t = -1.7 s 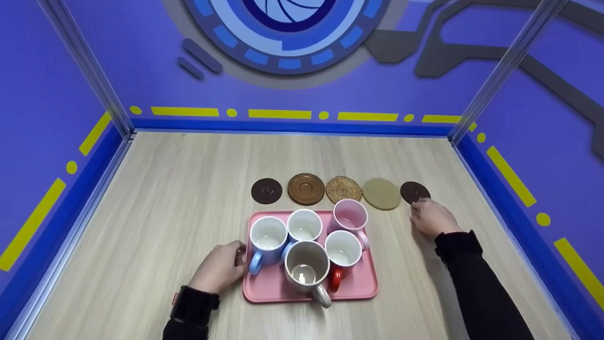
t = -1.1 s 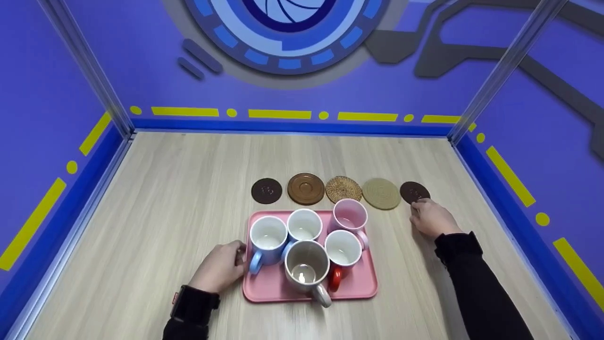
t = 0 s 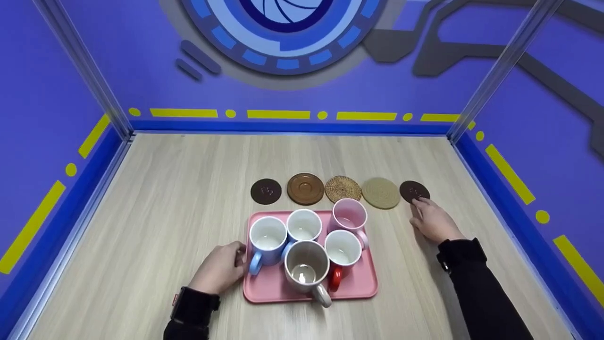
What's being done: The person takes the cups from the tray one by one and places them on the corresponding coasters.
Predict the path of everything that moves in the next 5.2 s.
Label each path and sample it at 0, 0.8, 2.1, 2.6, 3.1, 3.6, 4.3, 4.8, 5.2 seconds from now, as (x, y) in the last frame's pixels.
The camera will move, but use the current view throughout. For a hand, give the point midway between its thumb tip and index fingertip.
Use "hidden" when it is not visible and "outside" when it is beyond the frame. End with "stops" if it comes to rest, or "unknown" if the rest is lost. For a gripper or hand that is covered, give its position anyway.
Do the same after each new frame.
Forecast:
light blue mug: (269, 240) (269, 240) (269, 240) (268, 241) (269, 241) (267, 237) (254, 187) (262, 169) (264, 172)
left hand: (251, 261) (251, 260) (262, 264) (269, 268) (271, 268) (266, 258) (251, 208) (265, 187) (267, 189)
right hand: (415, 212) (373, 227) (370, 244) stops

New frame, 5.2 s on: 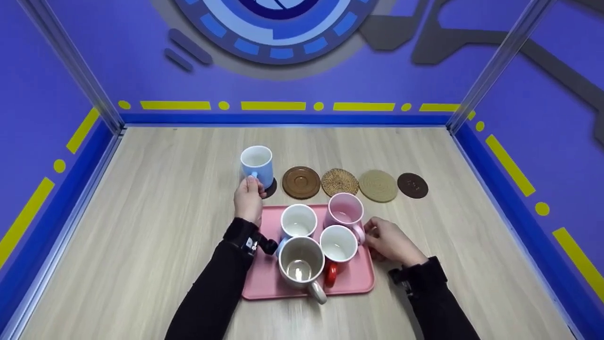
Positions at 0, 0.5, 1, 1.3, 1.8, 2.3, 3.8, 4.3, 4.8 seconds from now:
left hand: (262, 184) (264, 190) (262, 188) (261, 187) (263, 192) (263, 190) (301, 292) (327, 308) (311, 304)

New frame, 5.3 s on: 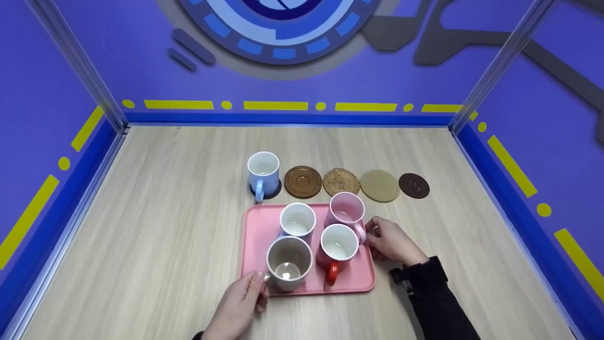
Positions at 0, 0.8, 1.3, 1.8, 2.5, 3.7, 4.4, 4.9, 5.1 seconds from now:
large gray-beige mug: (289, 263) (262, 175) (303, 159) (308, 162) stops
left hand: (268, 285) (243, 205) (293, 175) (304, 176) (309, 182) (245, 219) (247, 239) (252, 245) (251, 246)

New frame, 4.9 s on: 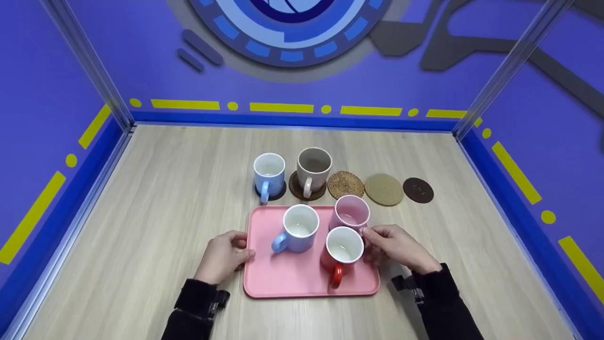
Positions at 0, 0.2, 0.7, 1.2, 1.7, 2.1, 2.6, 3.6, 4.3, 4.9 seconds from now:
pink mug: (351, 214) (351, 214) (351, 214) (352, 213) (363, 184) (353, 169) stops
right hand: (367, 243) (364, 242) (360, 237) (367, 236) (381, 205) (367, 187) (363, 188) (373, 251) (344, 290) (342, 283)

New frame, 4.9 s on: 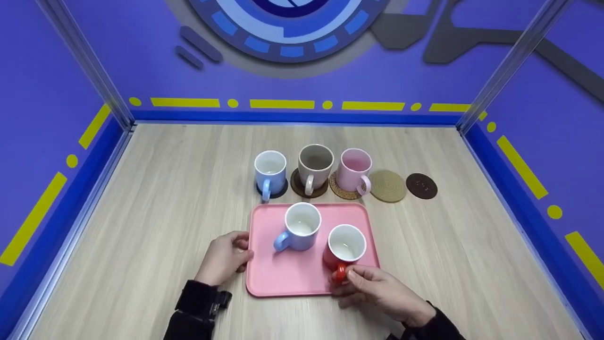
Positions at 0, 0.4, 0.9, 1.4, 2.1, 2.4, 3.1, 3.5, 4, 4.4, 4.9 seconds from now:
red mug with white interior: (344, 248) (349, 250) (358, 251) (358, 249) (398, 212) (420, 182) (394, 171) stops
right hand: (345, 281) (355, 279) (375, 277) (375, 273) (417, 236) (436, 204) (409, 185) (406, 185) (404, 192) (413, 200) (349, 252)

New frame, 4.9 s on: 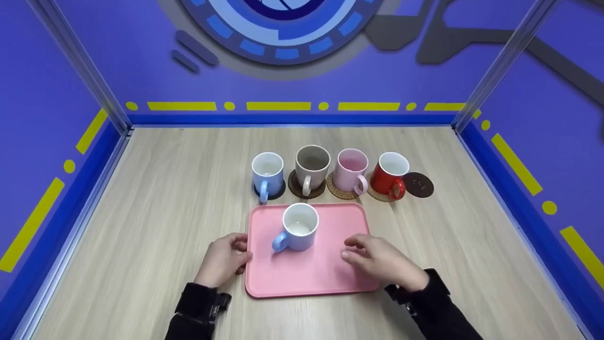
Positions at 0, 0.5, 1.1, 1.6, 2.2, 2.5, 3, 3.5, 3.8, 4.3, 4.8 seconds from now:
light blue mug: (299, 227) (299, 227) (299, 226) (311, 230) (318, 232) (319, 232) (325, 232) (326, 233) stops
left hand: (254, 248) (258, 242) (287, 249) (316, 267) (337, 281) (310, 260) (259, 242) (256, 248) stops
right hand: (347, 251) (344, 263) (344, 263) (344, 262) (330, 267) (330, 268) (343, 255) (348, 255) stops

